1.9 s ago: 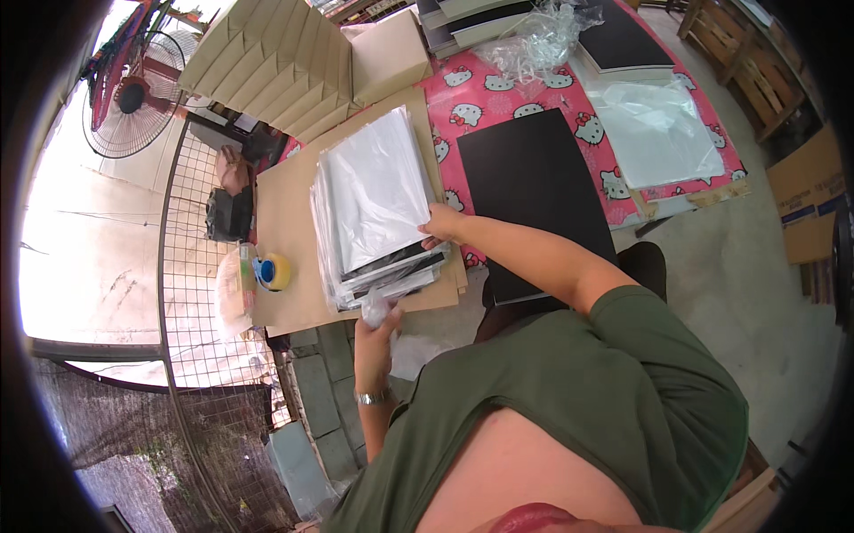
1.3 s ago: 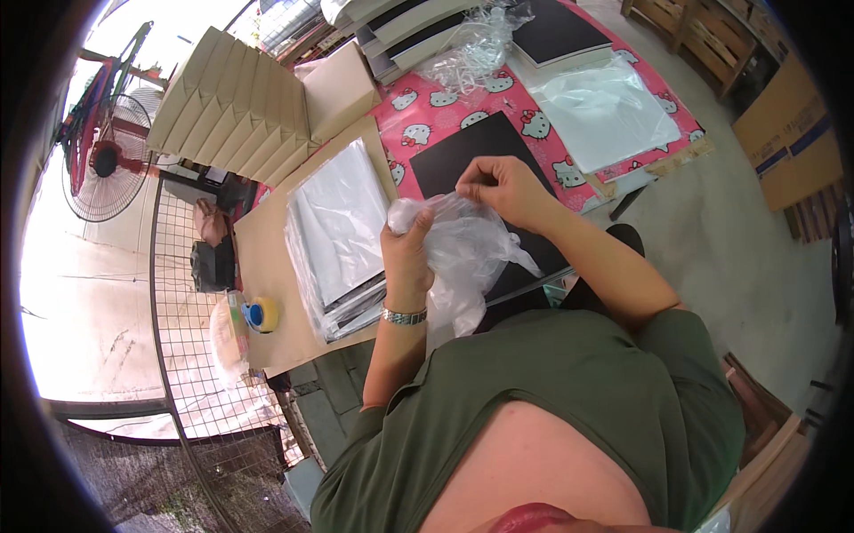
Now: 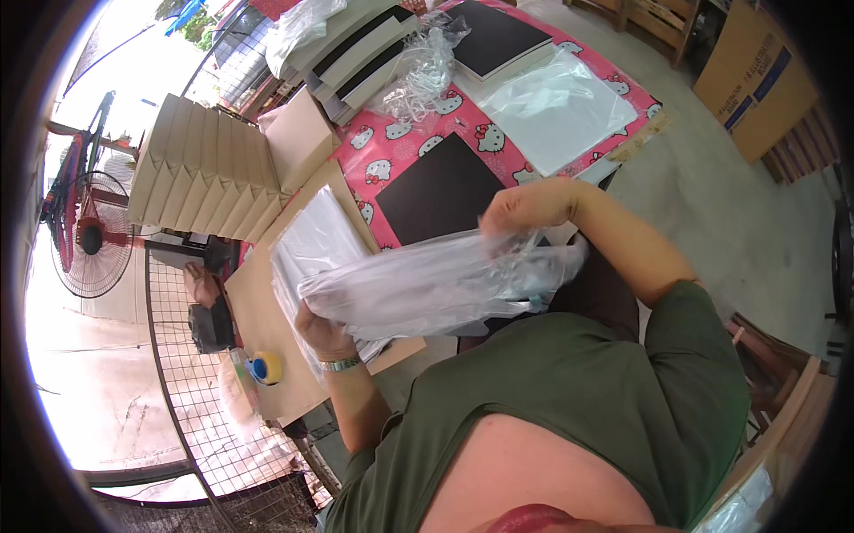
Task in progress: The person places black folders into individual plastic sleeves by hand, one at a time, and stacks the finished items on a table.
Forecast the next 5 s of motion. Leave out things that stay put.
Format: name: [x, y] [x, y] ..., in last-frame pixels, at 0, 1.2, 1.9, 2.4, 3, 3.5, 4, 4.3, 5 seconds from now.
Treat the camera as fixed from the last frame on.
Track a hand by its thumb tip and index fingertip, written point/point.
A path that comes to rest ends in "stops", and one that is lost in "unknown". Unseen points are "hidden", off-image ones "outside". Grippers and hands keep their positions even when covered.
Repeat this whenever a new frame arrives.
black folder: [451, 207] [451, 207] [468, 249] [354, 187] [465, 363] [492, 361] [406, 278] [319, 265] [317, 277]
clear plastic sleeve: [434, 282] [425, 184] [430, 193] [335, 124] [470, 361] [493, 361] [409, 277] [321, 267] [317, 279]
clear plastic sleeve: hidden hidden hidden [329, 257] hidden hidden [483, 324] [397, 350] [411, 309]
left hand: [327, 294]/[344, 275] [376, 204]/[375, 206] [384, 212]/[386, 218] [231, 180]/[239, 189] [379, 360]/[380, 351] [424, 339]/[426, 342] [419, 328]/[419, 333] [319, 332]/[315, 337] [370, 286]/[360, 257]
right hand: [483, 224]/[481, 237] [455, 144]/[457, 139] [458, 144]/[461, 141] [400, 53]/[394, 53] [560, 280]/[541, 264] [579, 264]/[569, 235] [490, 270]/[490, 250] [365, 271]/[369, 252] [402, 264]/[386, 241]

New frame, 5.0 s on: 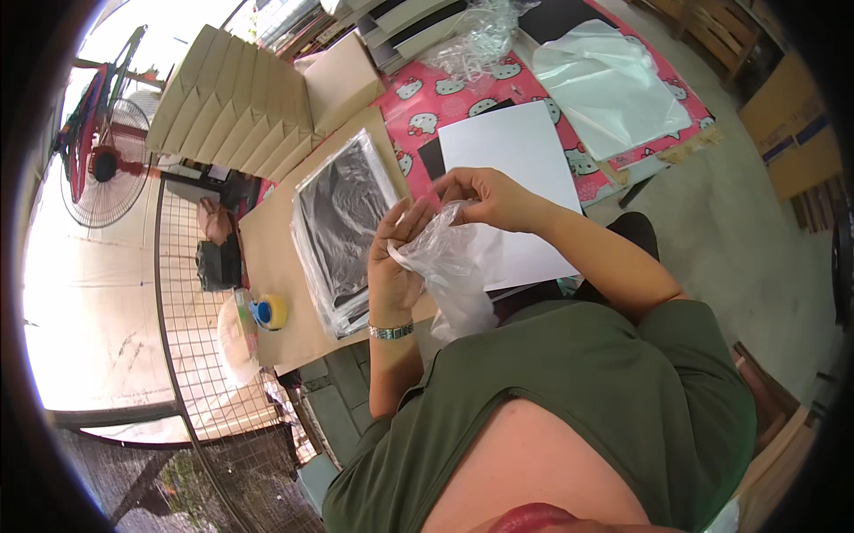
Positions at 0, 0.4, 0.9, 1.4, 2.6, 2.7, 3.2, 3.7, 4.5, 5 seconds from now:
white folder: [514, 160] [514, 160] [514, 160] [514, 160] [514, 160] [514, 160] [514, 160] [514, 160] [515, 201] [481, 148]
clear plastic sleeve: [451, 266] [508, 240] [510, 232] [507, 239] [485, 256] [447, 254] [515, 192] [502, 191] [483, 128] [440, 68]
left hand: [412, 235]/[405, 202] [448, 220]/[431, 191] [444, 220]/[414, 186] [453, 221]/[429, 193] [384, 249]/[405, 228] [366, 237]/[397, 211] [429, 244]/[435, 228] [427, 229]/[441, 220] [427, 134]/[425, 138] [345, 92]/[351, 96]
right hand: [450, 216]/[436, 189] [470, 174]/[475, 180] [481, 178]/[473, 166] [457, 172]/[463, 171] [525, 193]/[518, 200] [533, 211]/[525, 218] [550, 114]/[554, 131] [560, 89]/[552, 104] [534, 101]/[533, 91] [526, 32]/[513, 28]

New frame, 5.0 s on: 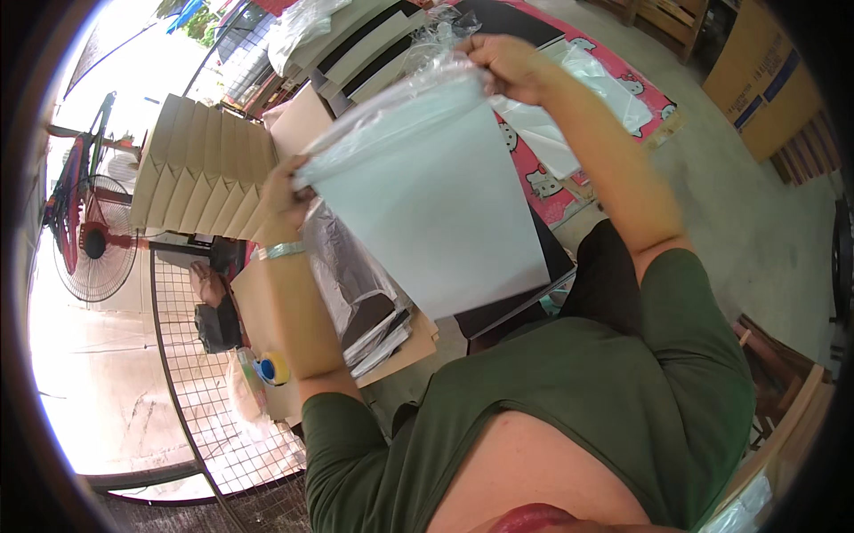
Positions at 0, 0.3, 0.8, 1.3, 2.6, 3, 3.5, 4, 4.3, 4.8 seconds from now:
white folder: [434, 200] [420, 230] [416, 202] [419, 173] [421, 257] [313, 274] [335, 277] stops
clear plastic sleeve: [394, 113] [389, 182] [400, 172] [414, 170] [421, 257] [313, 277] [335, 277] stops
clear plastic sleeve: hidden hidden hidden hidden hidden [566, 110] [566, 110] [570, 107] [539, 154] [494, 245]
left hand: [303, 158]/[309, 160] [287, 222]/[301, 220] [334, 221]/[346, 230] [360, 223]/[370, 232] [400, 329]/[406, 336] [307, 338]/[311, 344] [324, 357]/[323, 366] [405, 274]/[400, 267] [502, 234]/[489, 204] [436, 221]/[438, 220]
right hand: [464, 67]/[452, 65] [512, 130]/[492, 120] [447, 100]/[449, 66] [489, 115]/[490, 104] [519, 289]/[518, 285] [360, 281]/[358, 275] [498, 102]/[502, 82] [549, 153]/[549, 144] [502, 218]/[498, 210] [477, 197]/[479, 195]

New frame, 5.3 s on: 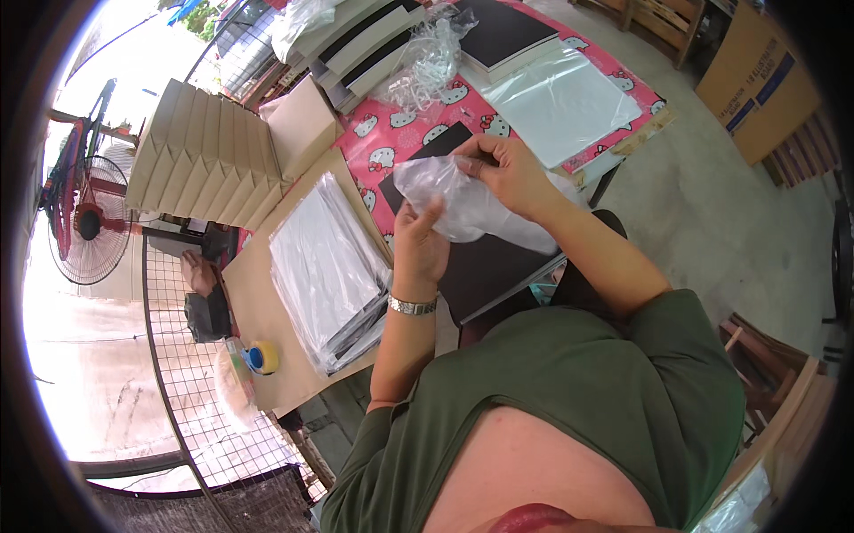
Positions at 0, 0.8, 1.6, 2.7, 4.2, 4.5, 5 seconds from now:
black folder: [474, 253] [474, 253] [474, 253] [466, 216] [397, 131] [384, 140] [322, 265]
clear plastic sleeve: [474, 203] [462, 250] [465, 195] [404, 143] [396, 136] [385, 143] [323, 268]
clear plastic sleeve: hidden hidden [502, 282] [433, 254] [452, 266] [476, 273] [394, 329]
left hand: [430, 196]/[426, 180] [380, 277]/[402, 272] [399, 275]/[405, 269] [360, 172]/[372, 174] [381, 226]/[376, 217] [398, 230]/[390, 232] [303, 343]/[295, 348]
right hand: [459, 167]/[457, 168] [488, 178]/[476, 189] [477, 129]/[468, 135] [449, 108]/[451, 109] [500, 153]/[493, 124] [463, 168]/[473, 155] [364, 282]/[367, 261]

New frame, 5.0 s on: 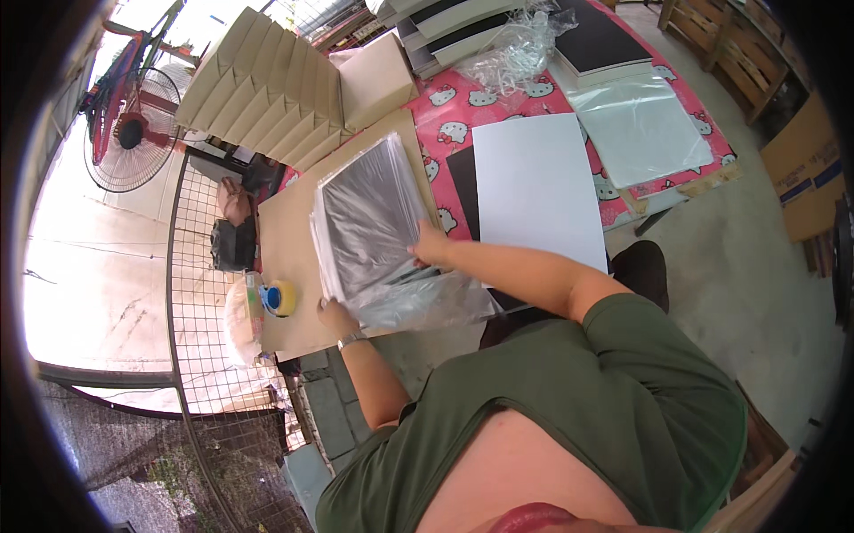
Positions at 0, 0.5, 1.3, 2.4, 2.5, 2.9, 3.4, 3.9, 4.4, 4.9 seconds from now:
black folder: [371, 220] [368, 198] stops
white folder: [536, 193] [536, 193] [536, 193] [536, 193] [536, 193] [548, 166] [552, 191] [526, 155] [532, 232] [379, 190]
clear plastic sleeve: [371, 223] [368, 198] stops
clear plastic sleeve: [424, 301] [467, 247] [535, 231] [539, 123] [522, 121] [516, 88] [558, 184] [529, 154] [534, 230] [379, 193]
left hand: [331, 292]/[320, 294] [425, 231]/[422, 183] [442, 185]/[470, 186] [458, 136]/[469, 135] [455, 134]/[461, 137] [442, 106]/[441, 112] [392, 215]/[406, 212] [439, 240]/[442, 235] [485, 327]/[480, 317] [356, 282]/[353, 275]
right hand: [411, 247]/[419, 228] [466, 209]/[449, 182] [551, 236]/[540, 237] [581, 104]/[574, 98] [566, 107]/[565, 100] [560, 80]/[559, 85] [637, 169]/[614, 147] [613, 209]/[607, 179] [595, 312]/[597, 290] [455, 237]/[446, 225]

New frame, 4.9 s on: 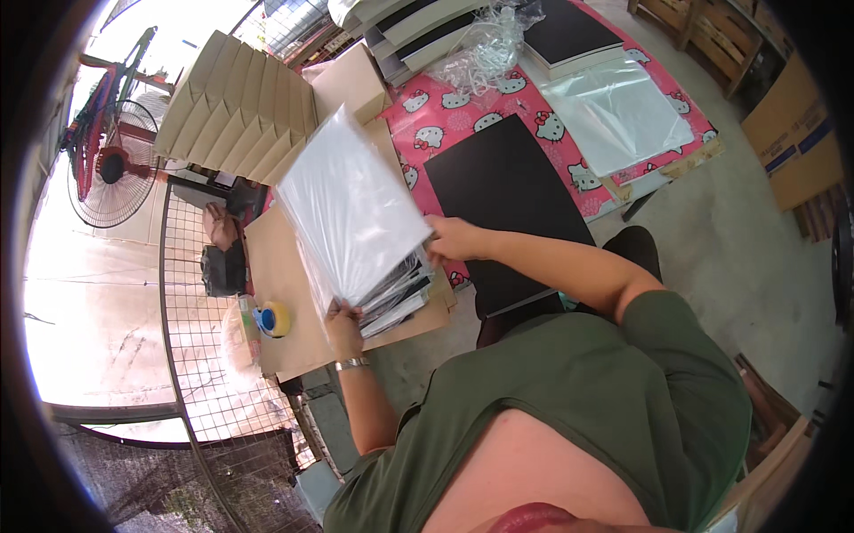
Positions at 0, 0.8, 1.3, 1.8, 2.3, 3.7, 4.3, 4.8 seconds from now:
white folder: [354, 211] [366, 220] [357, 230] stops
black folder: [507, 200] [507, 200] [507, 200] [507, 200] [507, 200] [507, 200] [507, 200] [522, 191]
clear plastic sleeve: [621, 117] [619, 113] [587, 228] [551, 231] [548, 215] [508, 228] [467, 145] [453, 124]
left hand: [344, 303]/[341, 296] [373, 247]/[365, 239] [530, 221]/[530, 210] [485, 192]/[482, 181] [479, 193]/[467, 182] [397, 244]/[410, 234] [409, 171]/[417, 175] [404, 155]/[404, 164]
right hand: [436, 247]/[426, 236] [602, 131]/[609, 124] [549, 180]/[542, 167] [515, 175]/[523, 169] [506, 151]/[505, 153] [547, 180]/[546, 192] [510, 119]/[507, 110] [495, 99]/[498, 99]

